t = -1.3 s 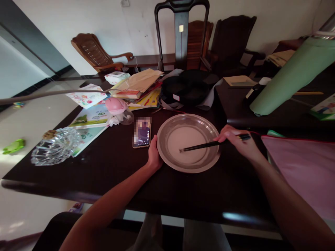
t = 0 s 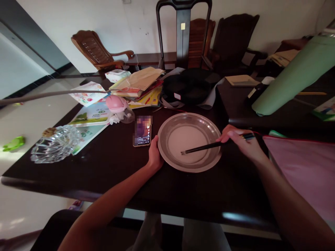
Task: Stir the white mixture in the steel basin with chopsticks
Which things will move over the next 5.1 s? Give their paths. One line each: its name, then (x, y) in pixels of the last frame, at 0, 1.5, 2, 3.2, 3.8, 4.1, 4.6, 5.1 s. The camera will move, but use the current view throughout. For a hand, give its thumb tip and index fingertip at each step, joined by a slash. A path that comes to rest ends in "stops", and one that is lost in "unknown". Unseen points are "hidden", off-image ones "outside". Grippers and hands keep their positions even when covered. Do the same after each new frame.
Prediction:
pair of black chopsticks: (218, 144) (227, 136) (231, 138) (231, 136) (218, 144) (233, 139) (222, 143) (213, 141)
right hand: (228, 132)/(223, 141) (236, 125)/(230, 135) (241, 124)/(234, 136) (239, 124)/(232, 135) (227, 133)/(222, 142) (241, 124)/(234, 137) (232, 129)/(226, 140) (224, 135)/(220, 141)

